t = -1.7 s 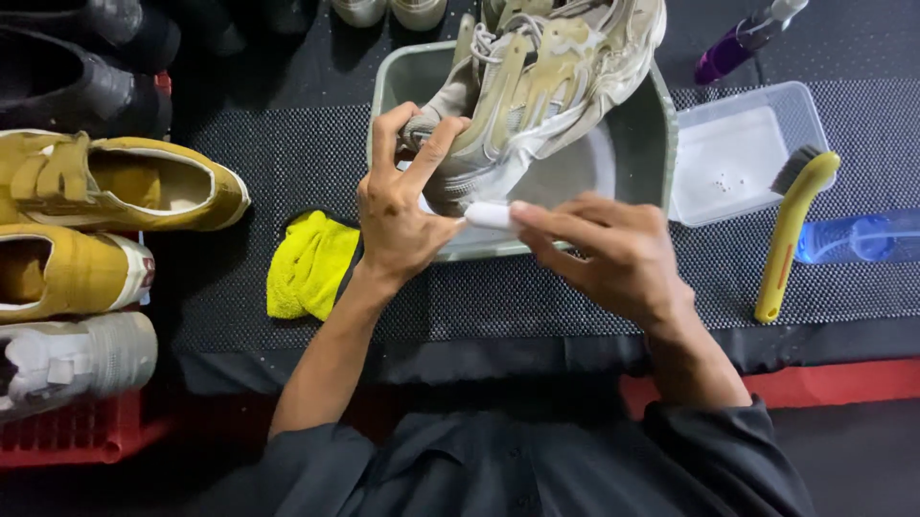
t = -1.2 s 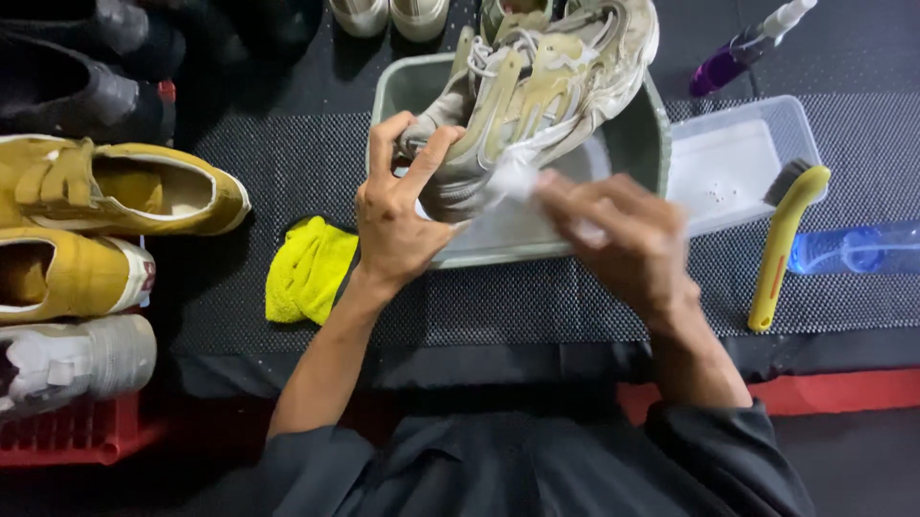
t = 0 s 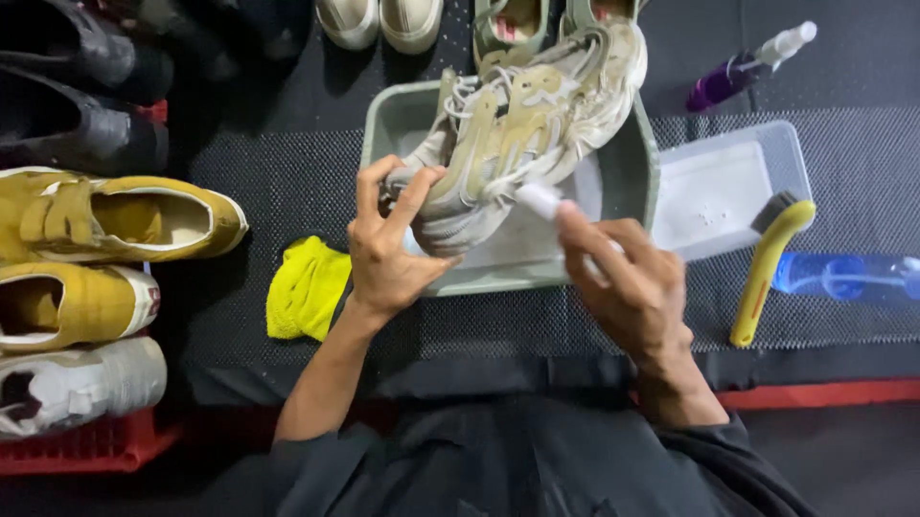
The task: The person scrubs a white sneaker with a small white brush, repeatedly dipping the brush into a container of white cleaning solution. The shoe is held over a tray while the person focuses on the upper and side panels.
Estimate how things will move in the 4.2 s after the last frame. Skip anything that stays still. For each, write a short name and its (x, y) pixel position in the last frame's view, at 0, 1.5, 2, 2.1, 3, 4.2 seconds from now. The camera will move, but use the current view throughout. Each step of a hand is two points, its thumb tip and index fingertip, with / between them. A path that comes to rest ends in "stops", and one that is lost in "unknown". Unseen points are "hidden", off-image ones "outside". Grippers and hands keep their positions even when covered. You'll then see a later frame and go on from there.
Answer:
small white brush: (561, 215) (561, 224) (575, 211) (547, 234) (554, 233) (571, 217)
right hand: (577, 234)/(560, 214) (573, 244)/(566, 225) (586, 227)/(581, 214) (563, 247)/(552, 234) (567, 250)/(560, 236) (576, 237)/(576, 223)

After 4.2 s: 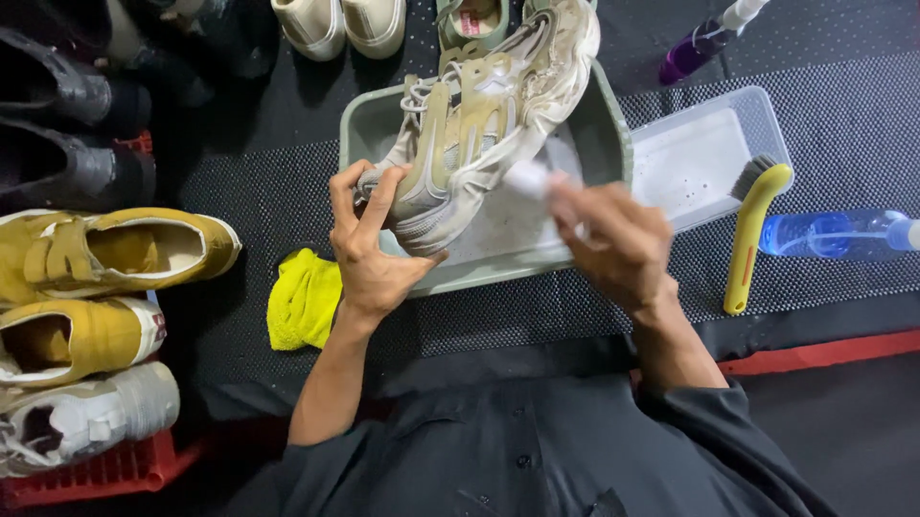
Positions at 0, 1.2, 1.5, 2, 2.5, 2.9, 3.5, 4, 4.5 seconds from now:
small white brush: (549, 192) (557, 187) (562, 185) (568, 173) (512, 217) (520, 203) (509, 214) (597, 139) (539, 190)
right hand: (556, 212)/(554, 197) (573, 207)/(557, 189) (576, 210)/(565, 191) (580, 196)/(574, 172) (527, 231)/(513, 214) (532, 222)/(521, 199) (520, 230)/(500, 204) (605, 162)/(600, 133) (557, 216)/(545, 194)

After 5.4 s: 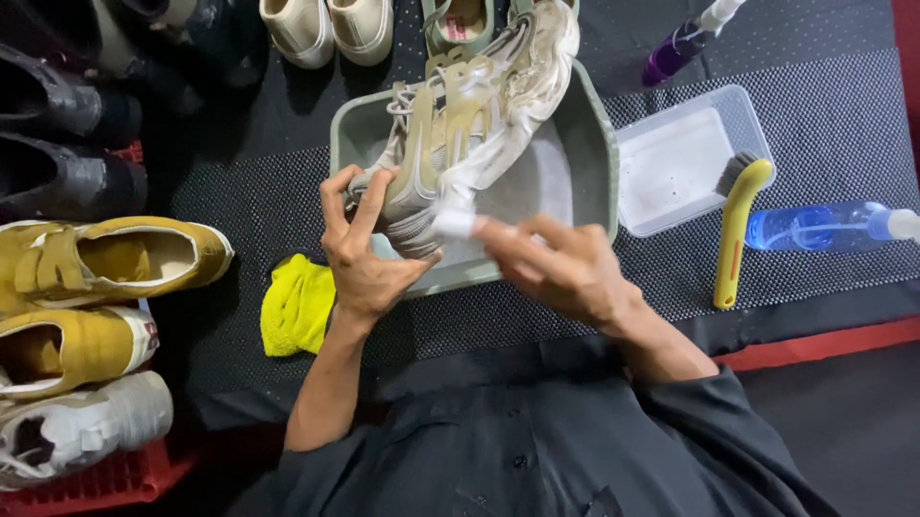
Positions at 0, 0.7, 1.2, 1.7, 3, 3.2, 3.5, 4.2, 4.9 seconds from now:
white and beige sneaker: (466, 126) (472, 122) (466, 128) (466, 124) (466, 135) (464, 129) (459, 115) (465, 93) (469, 92)
small white brush: (479, 231) (454, 257) (618, 181) (687, 185) (707, 186) (641, 198) (545, 238) (503, 199) (507, 197)
left hand: (436, 240)/(390, 172) (433, 236)/(397, 172) (437, 248)/(394, 172) (440, 244)/(397, 172) (438, 249)/(395, 180) (436, 243)/(396, 178) (431, 233)/(387, 164) (435, 219)/(386, 140) (437, 213)/(387, 139)
right hand: (503, 243)/(480, 229) (487, 263)/(455, 254) (607, 201)/(620, 169) (679, 215)/(729, 182) (707, 195)/(714, 175) (651, 224)/(657, 202) (555, 251)/(547, 233) (524, 214)/(505, 198) (525, 215)/(511, 194)

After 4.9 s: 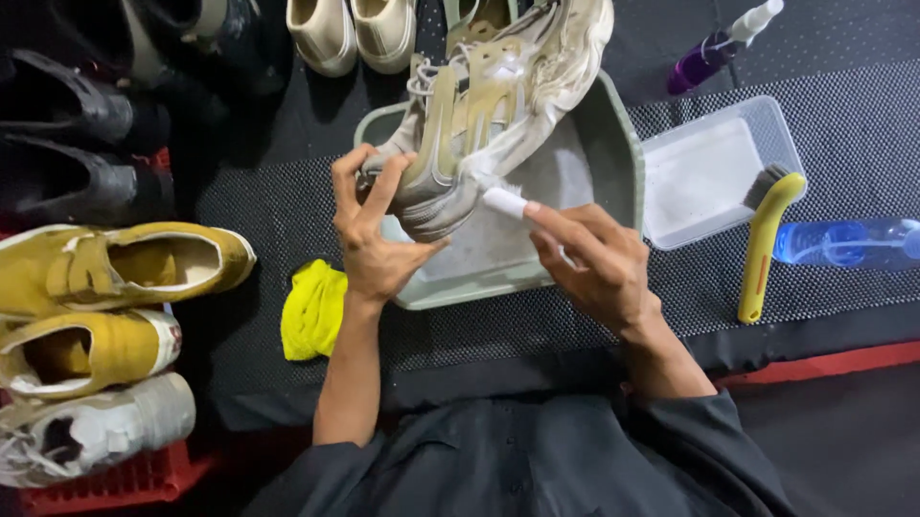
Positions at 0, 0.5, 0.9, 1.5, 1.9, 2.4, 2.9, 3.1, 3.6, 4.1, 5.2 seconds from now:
white and beige sneaker: (489, 108) (479, 119) (466, 116) (471, 109) (474, 103) (479, 113) (477, 117) (477, 114) (476, 116) (478, 118) (487, 121)
small white brush: (525, 213) (498, 216) (463, 244) (544, 165) (506, 204) (604, 118) (588, 140) (599, 132) (622, 118) (546, 177) (534, 150)
left hand: (453, 227)/(406, 155) (447, 225)/(402, 162) (434, 228)/(397, 155) (441, 233)/(391, 151) (441, 234)/(392, 149) (441, 223)/(400, 156) (434, 218)/(402, 160) (436, 220)/(401, 159) (435, 225)/(400, 161) (433, 225)/(401, 162) (437, 211)/(417, 167)
right hand: (542, 231)/(529, 211) (500, 249)/(496, 226) (490, 252)/(470, 238) (552, 192)/(547, 174) (526, 222)/(509, 208) (614, 136)/(604, 106) (589, 166)/(593, 141) (602, 155)/(608, 125) (622, 135)/(623, 102) (560, 198)/(551, 180) (555, 179)/(541, 161)

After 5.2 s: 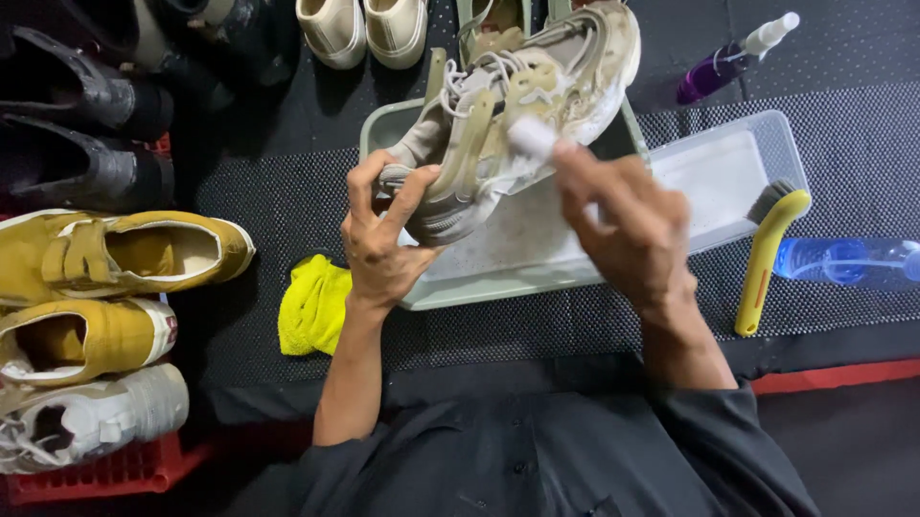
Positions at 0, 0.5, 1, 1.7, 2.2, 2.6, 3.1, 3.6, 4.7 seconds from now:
small white brush: (552, 152) (527, 186) (574, 135) (550, 180) (595, 144) (594, 145) (567, 176) (512, 197) (511, 195)
right hand: (571, 182)/(559, 163) (553, 208)/(534, 185) (587, 171)/(579, 149) (573, 204)/(556, 183) (618, 172)/(602, 144) (613, 174)/(599, 144) (579, 205)/(568, 182) (539, 216)/(513, 198) (538, 209)/(516, 196)

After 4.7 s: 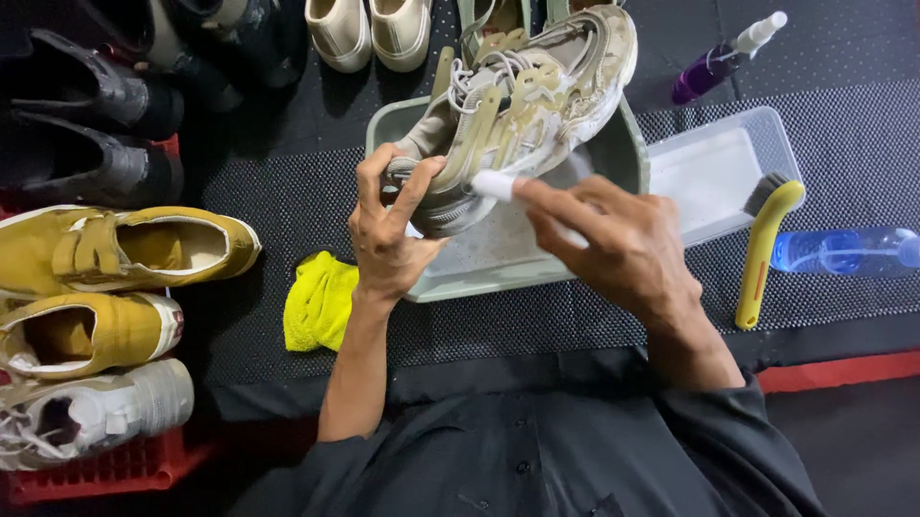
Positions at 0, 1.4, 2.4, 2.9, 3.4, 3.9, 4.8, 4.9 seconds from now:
small white brush: (515, 191) (527, 123) (520, 173) (567, 147) (580, 150) (522, 196) (702, 192) (682, 195)
left hand: (449, 204)/(441, 159) (446, 202)/(443, 161) (445, 203)/(439, 159) (452, 203)/(440, 158) (455, 211)/(438, 159) (461, 216)/(433, 153) stops
right hand: (541, 204)/(520, 191) (550, 153)/(533, 132) (540, 197)/(525, 172) (579, 179)/(569, 158) (588, 189)/(580, 159) (537, 230)/(528, 207) (704, 204)/(710, 189) (684, 205)/(689, 193)

